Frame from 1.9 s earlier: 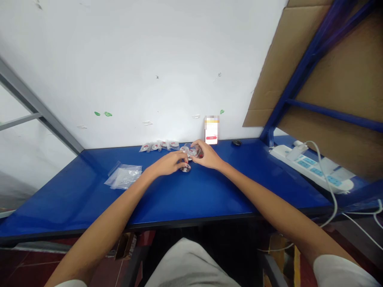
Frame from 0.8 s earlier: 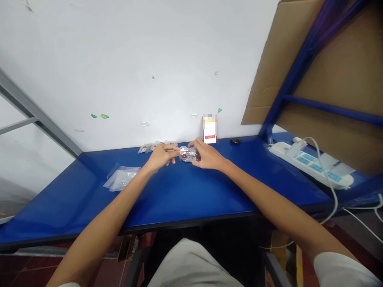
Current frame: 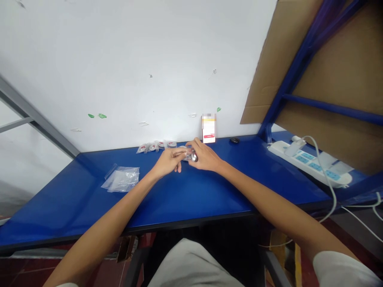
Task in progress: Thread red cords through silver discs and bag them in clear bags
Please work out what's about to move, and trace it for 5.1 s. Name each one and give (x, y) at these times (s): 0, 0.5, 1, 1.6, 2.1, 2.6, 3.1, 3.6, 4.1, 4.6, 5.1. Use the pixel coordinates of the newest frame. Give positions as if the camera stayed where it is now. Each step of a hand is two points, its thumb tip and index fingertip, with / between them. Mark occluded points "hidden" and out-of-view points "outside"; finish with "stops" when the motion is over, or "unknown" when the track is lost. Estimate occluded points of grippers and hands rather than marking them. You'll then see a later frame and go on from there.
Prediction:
clear zip bag: (189, 154) (186, 147) (185, 156) (186, 156) (186, 159) (186, 157) (185, 156) (187, 158) (186, 158) (130, 143) (133, 148)
silver disc with red cord: (192, 155) (184, 149) (184, 159) (186, 159) (186, 161) (187, 158) (186, 158) (188, 160) (185, 161) hidden hidden
left hand: (190, 154)/(192, 154) (191, 154)/(184, 143) (181, 149)/(185, 144) (181, 148)/(184, 150) (184, 152)/(186, 151) (179, 147)/(182, 149) (185, 151)/(184, 150) (187, 155)/(189, 153) (183, 154)/(185, 156) (128, 141)/(130, 141) (131, 144)/(132, 144)
right hand: (191, 160)/(186, 148) (189, 146)/(188, 147) (186, 151)/(189, 150) (195, 144)/(192, 149) (190, 153)/(187, 151) (193, 150)/(187, 149) (191, 150)/(186, 148) (187, 155)/(186, 155) (187, 152)/(185, 153) (194, 150)/(189, 150) (193, 153)/(187, 157)

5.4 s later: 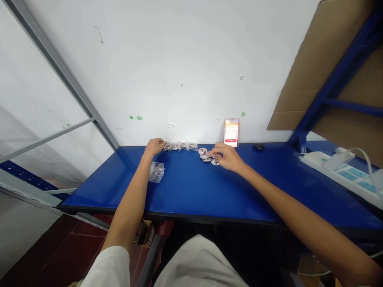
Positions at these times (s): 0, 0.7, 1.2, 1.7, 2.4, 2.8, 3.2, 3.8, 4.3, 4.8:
clear zip bag: (156, 171) (157, 169) (163, 158) (205, 151) (206, 149) (206, 153) stops
left hand: (167, 143)/(165, 144) (155, 173)/(161, 165) (164, 158)/(163, 158) (206, 152)/(204, 152) (200, 150)/(197, 150) (199, 152)/(201, 153) (202, 157)/(207, 154) (204, 154)/(210, 155) (206, 155)/(207, 162) (203, 152)/(207, 160)
right hand: (216, 155)/(208, 157) (211, 156)/(206, 157) (208, 157)/(204, 158) (210, 147)/(211, 148) (214, 144)/(214, 147) (211, 152)/(208, 146) (208, 162)/(206, 146) (210, 162)/(206, 145) (209, 164)/(204, 147) (211, 161)/(210, 151)

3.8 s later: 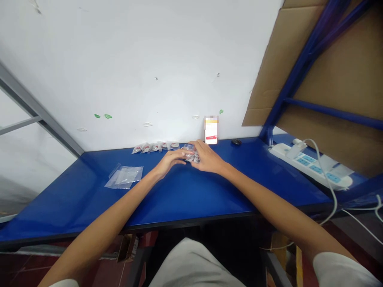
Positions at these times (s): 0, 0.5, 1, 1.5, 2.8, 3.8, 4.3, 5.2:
silver disc with red cord: hidden hidden hidden (182, 151) (188, 154) (199, 149) (196, 156) (195, 160)
silver disc with red cord: hidden hidden hidden hidden hidden (188, 159) (175, 146) (189, 156)
left hand: (185, 154)/(192, 155) (188, 155)/(189, 162) (185, 152)/(189, 160) (182, 152)/(185, 146) (184, 155)/(187, 156) (189, 157)/(190, 156) (176, 142)/(172, 144) (192, 159)/(185, 157)
right hand: (192, 162)/(187, 145) (191, 163)/(185, 147) (193, 161)/(192, 150) (196, 158)/(195, 148) (193, 163)/(193, 152) (190, 153)/(191, 149) (193, 164)/(191, 152) (191, 167)/(188, 154)

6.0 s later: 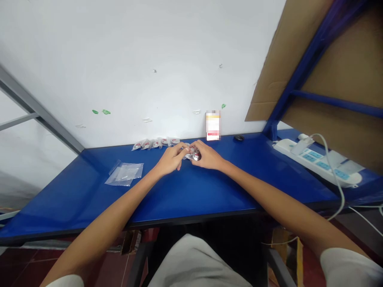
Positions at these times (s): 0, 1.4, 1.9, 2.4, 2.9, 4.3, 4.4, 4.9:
left hand: (189, 149)/(191, 152) (189, 149)/(190, 143) (187, 146)/(187, 143) (186, 146)/(188, 144) (188, 148)/(188, 145) (187, 150)/(188, 150) (187, 150)/(188, 150) (184, 146)/(187, 147)
right hand: (192, 161)/(190, 149) (191, 148)/(193, 149) (192, 147)/(198, 148) (195, 146)/(190, 145) (191, 149)/(189, 148) (191, 152)/(188, 148) (192, 151)/(188, 149) (195, 149)/(188, 148)

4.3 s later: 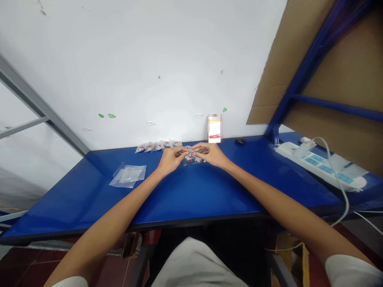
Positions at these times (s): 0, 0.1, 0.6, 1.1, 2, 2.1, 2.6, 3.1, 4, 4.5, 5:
clear zip bag: (191, 157) (191, 158) (190, 155) (191, 155) (134, 137) (135, 142) (133, 148) stops
clear zip bag: hidden hidden hidden hidden (135, 173) (135, 173) (135, 173) (137, 172) (187, 153) (191, 153) (194, 152)
left hand: (190, 153)/(191, 153) (189, 152)/(191, 153) (187, 149)/(189, 149) (191, 154)/(190, 152) (133, 136)/(132, 137) (130, 140)/(129, 140) (132, 142)/(131, 145) (139, 178)/(143, 169) (187, 158)/(185, 157) (181, 156)/(182, 159) (190, 160)/(192, 154)
right hand: (193, 154)/(190, 150) (194, 154)/(190, 152) (197, 151)/(191, 151) (195, 156)/(189, 148) (199, 143)/(196, 146) (199, 146)/(195, 148) (197, 150)/(195, 153) (196, 153)/(193, 155) (194, 150)/(195, 149) (193, 163)/(189, 145) (195, 161)/(193, 148)

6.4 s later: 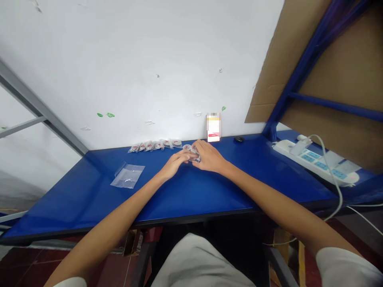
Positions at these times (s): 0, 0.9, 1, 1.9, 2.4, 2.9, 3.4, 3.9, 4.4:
clear zip bag: (193, 154) (196, 146) (195, 146) (194, 151) (195, 153) (194, 155) (194, 156) (198, 149) (198, 149)
silver disc with red cord: hidden (189, 155) (189, 155) (184, 147) (189, 153) (190, 155) (194, 157) (202, 149) (203, 150)
left hand: (189, 156)/(198, 159) (193, 157)/(192, 153) (193, 156)/(194, 154) (183, 147)/(184, 142) (186, 153)/(189, 154) (184, 155)/(187, 155) (188, 157)/(191, 154) (176, 145)/(180, 145) (186, 154)/(185, 155)
right hand: (194, 160)/(192, 150) (200, 153)/(199, 144) (200, 153)/(199, 144) (196, 160)/(196, 151) (197, 163)/(195, 154) (196, 166)/(193, 154) (195, 165)/(192, 155) (196, 158)/(195, 148) (199, 157)/(196, 148)

